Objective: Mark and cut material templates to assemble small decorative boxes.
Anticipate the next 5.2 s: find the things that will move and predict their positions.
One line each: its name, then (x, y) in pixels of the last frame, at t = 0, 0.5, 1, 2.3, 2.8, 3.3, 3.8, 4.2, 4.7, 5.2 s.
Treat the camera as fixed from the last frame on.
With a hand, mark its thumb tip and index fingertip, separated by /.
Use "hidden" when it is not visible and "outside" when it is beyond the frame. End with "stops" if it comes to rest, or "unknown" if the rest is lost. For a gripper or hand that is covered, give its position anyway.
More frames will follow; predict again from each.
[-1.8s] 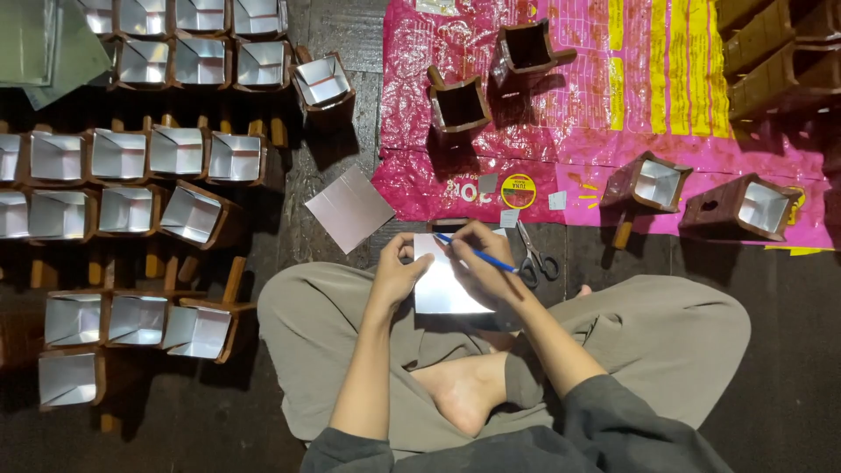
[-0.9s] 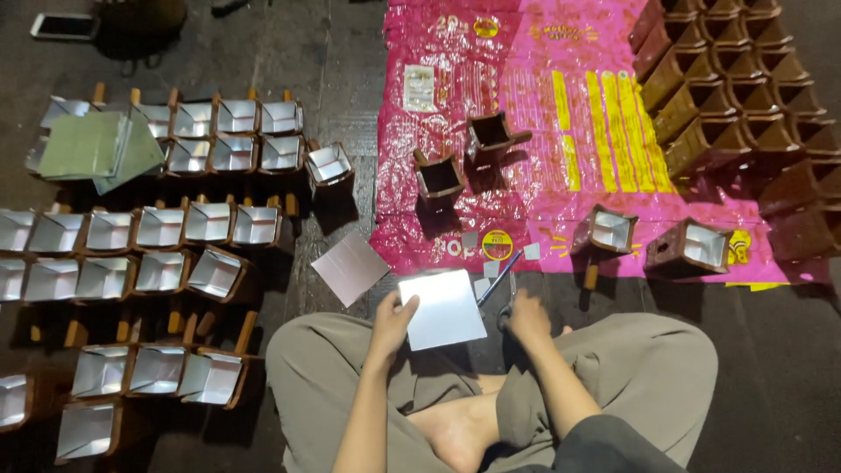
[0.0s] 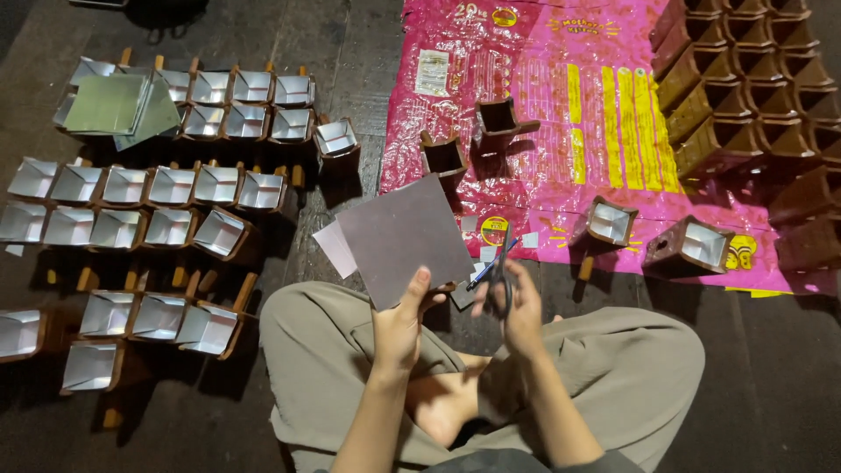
square silver metal sheet: (405, 242) (415, 256) (412, 258) (425, 262) (428, 264) (420, 239) (439, 241) (445, 246) (445, 245) (453, 252)
black-handled scissors: (499, 273) (474, 339) (468, 338) (469, 333) (473, 329) (478, 343) (476, 339) (476, 338) stops
left hand: (427, 273)/(431, 276) (431, 285)/(425, 288) (429, 289)/(424, 292) (439, 300)/(437, 293) (450, 301)/(448, 298) (413, 279)/(417, 292) (426, 287)/(426, 296) (431, 292)/(432, 296) (430, 292)/(431, 297) (442, 294)/(443, 299)
right hand: (494, 284)/(499, 263) (476, 360)/(457, 326) (462, 358)/(454, 329) (466, 356)/(460, 323) (472, 352)/(467, 320) (481, 362)/(456, 337) (475, 360)/(455, 336) (475, 361)/(455, 337) (470, 356)/(454, 325) (470, 354)/(460, 321)

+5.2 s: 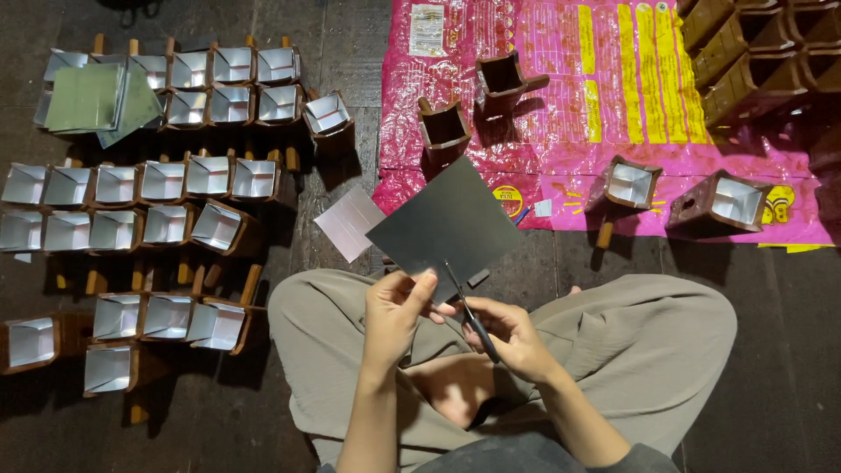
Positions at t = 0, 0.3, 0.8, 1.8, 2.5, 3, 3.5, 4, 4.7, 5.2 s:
square silver metal sheet: (442, 230) (446, 233) (420, 213) (439, 235) (438, 226) (416, 216) (384, 225) (392, 227) (398, 229) (399, 229)
black-handled scissors: (470, 313) (472, 311) (478, 313) (488, 284) (513, 288) (484, 288) (451, 316) (457, 313) stops
left hand: (433, 276)/(435, 281) (435, 279)/(439, 280) (414, 260)/(424, 269) (427, 273)/(429, 283) (421, 261)/(437, 264) (394, 256)/(410, 259) (401, 256)/(400, 257) (407, 262)/(407, 268) (417, 262)/(415, 264) (419, 261)/(418, 261)
right hand: (465, 336)/(454, 301) (468, 333)/(457, 301) (478, 331)/(459, 309) (504, 304)/(484, 279) (510, 297)/(503, 266) (481, 310)/(475, 286) (450, 336)/(443, 308) (454, 331)/(441, 308) (455, 326)/(440, 298) (451, 329)/(441, 298)

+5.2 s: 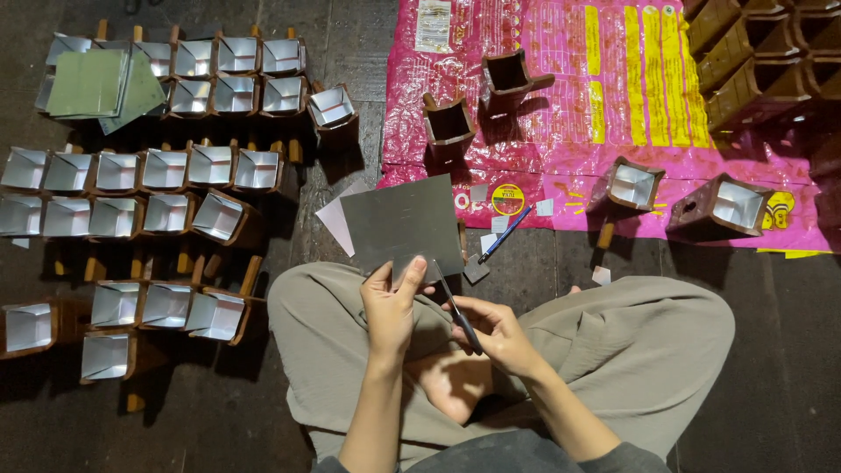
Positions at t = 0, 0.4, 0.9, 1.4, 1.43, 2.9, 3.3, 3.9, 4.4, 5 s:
square silver metal sheet: (401, 230) (414, 237) (419, 236) (425, 211) (428, 211) (437, 211) (437, 211) (450, 223) (421, 218) (474, 237)
black-handled scissors: (457, 310) (461, 307) (466, 307) (460, 303) (460, 303) (456, 306) (459, 308) (470, 303) (475, 297) (497, 302)
left hand: (420, 263)/(419, 263) (432, 267)/(430, 268) (439, 267)/(436, 264) (399, 254)/(400, 266) (400, 256)/(401, 264) (418, 264)/(413, 252) (419, 267)/(416, 256) (437, 274)/(436, 275) (427, 258)/(429, 264) (454, 273)/(457, 270)
right hand: (451, 332)/(441, 300) (453, 326)/(445, 295) (457, 323)/(451, 290) (459, 321)/(445, 297) (457, 322)/(444, 297) (453, 324)/(443, 295) (452, 326)/(445, 295) (461, 324)/(456, 286) (461, 322)/(471, 281) (498, 288)/(489, 301)

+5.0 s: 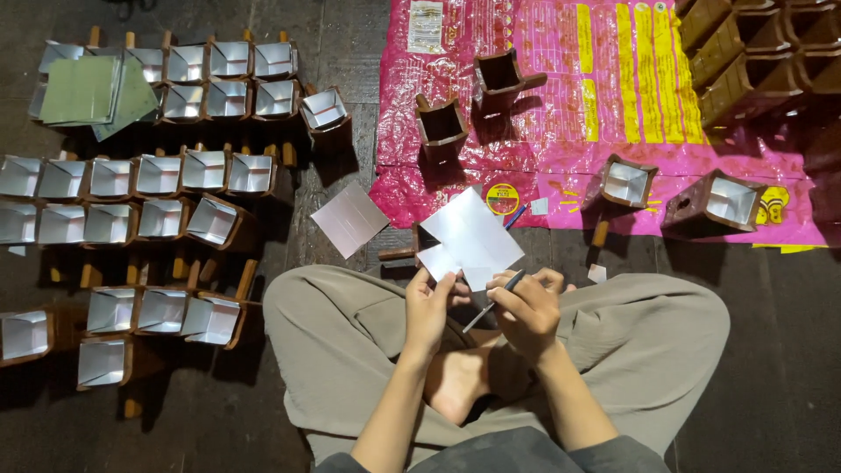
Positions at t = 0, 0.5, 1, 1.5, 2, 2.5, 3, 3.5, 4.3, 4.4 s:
square silver metal sheet: (470, 236) (476, 235) (414, 222) (395, 220) (386, 221) (402, 227) (406, 227) (408, 228) (427, 233) (426, 232)
black-handled scissors: (494, 301) (489, 299) (522, 262) (460, 291) (456, 303) (452, 304) (452, 305) (450, 305) (459, 300) (459, 299)
left hand: (452, 273)/(454, 269) (451, 268)/(449, 273) (399, 256)/(398, 264) (375, 249)/(373, 248) (399, 256)/(401, 257) (414, 260)/(414, 262) (415, 262)/(414, 265) (417, 263)/(417, 265) (432, 271)/(433, 270) (433, 269)/(432, 267)
right hand: (495, 287)/(486, 300) (477, 288)/(493, 287) (509, 261)/(526, 239) (454, 311)/(447, 282) (454, 317)/(438, 296) (450, 320)/(436, 295) (451, 321)/(436, 294) (450, 324)/(437, 296) (454, 319)/(447, 289) (454, 319)/(447, 288)

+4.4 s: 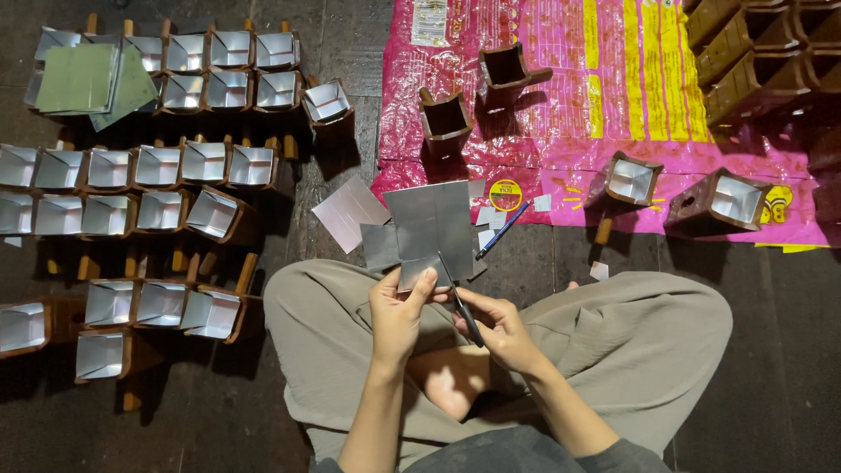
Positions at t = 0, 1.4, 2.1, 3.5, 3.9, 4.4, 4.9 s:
square silver metal sheet: (427, 234) (425, 228) (427, 229) (383, 229) (408, 215) (410, 217) (442, 230)
black-handled scissors: (460, 302) (450, 314) (450, 313) (448, 313) (481, 280) (507, 292) (477, 289)
left hand: (434, 272)/(433, 270) (408, 266)/(403, 284) (402, 271)/(400, 279) (405, 257)/(414, 248) (417, 247)/(435, 262) (403, 251)/(416, 262) (420, 254)/(428, 283)
right hand: (455, 322)/(448, 291) (450, 332)/(433, 302) (450, 332)/(439, 302) (451, 337)/(441, 309) (512, 289)/(482, 287) (497, 300)/(485, 261) (480, 299)/(473, 269)

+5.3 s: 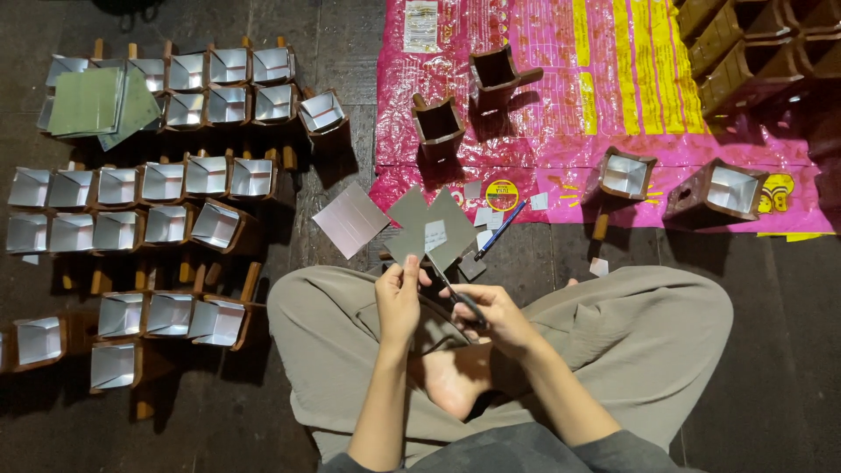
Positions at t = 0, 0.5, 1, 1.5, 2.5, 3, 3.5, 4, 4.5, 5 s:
square silver metal sheet: (430, 230) (412, 226) (400, 228) (388, 233) (381, 240) (384, 240) (384, 242) (383, 243) (383, 245) (407, 237)
black-handled scissors: (455, 294) (518, 250) (495, 289) (469, 287) (560, 229) (563, 227) (559, 228) (563, 231) (552, 190) (536, 187)
left hand: (411, 254)/(426, 281) (393, 255)/(407, 279) (382, 257)/(389, 280) (372, 261)/(376, 269) (370, 261)/(373, 261) (372, 262)/(375, 262) (372, 261)/(374, 262) (371, 261)/(374, 261) (371, 263)/(375, 265) (392, 258)/(395, 263)
right hand: (458, 309)/(443, 292) (512, 252)/(505, 242) (495, 297)/(481, 265) (483, 308)/(468, 278) (569, 249)/(570, 228) (570, 246)/(573, 226) (571, 249)/(573, 228) (573, 253)/(575, 230) (541, 203)/(548, 187) (516, 196)/(533, 177)

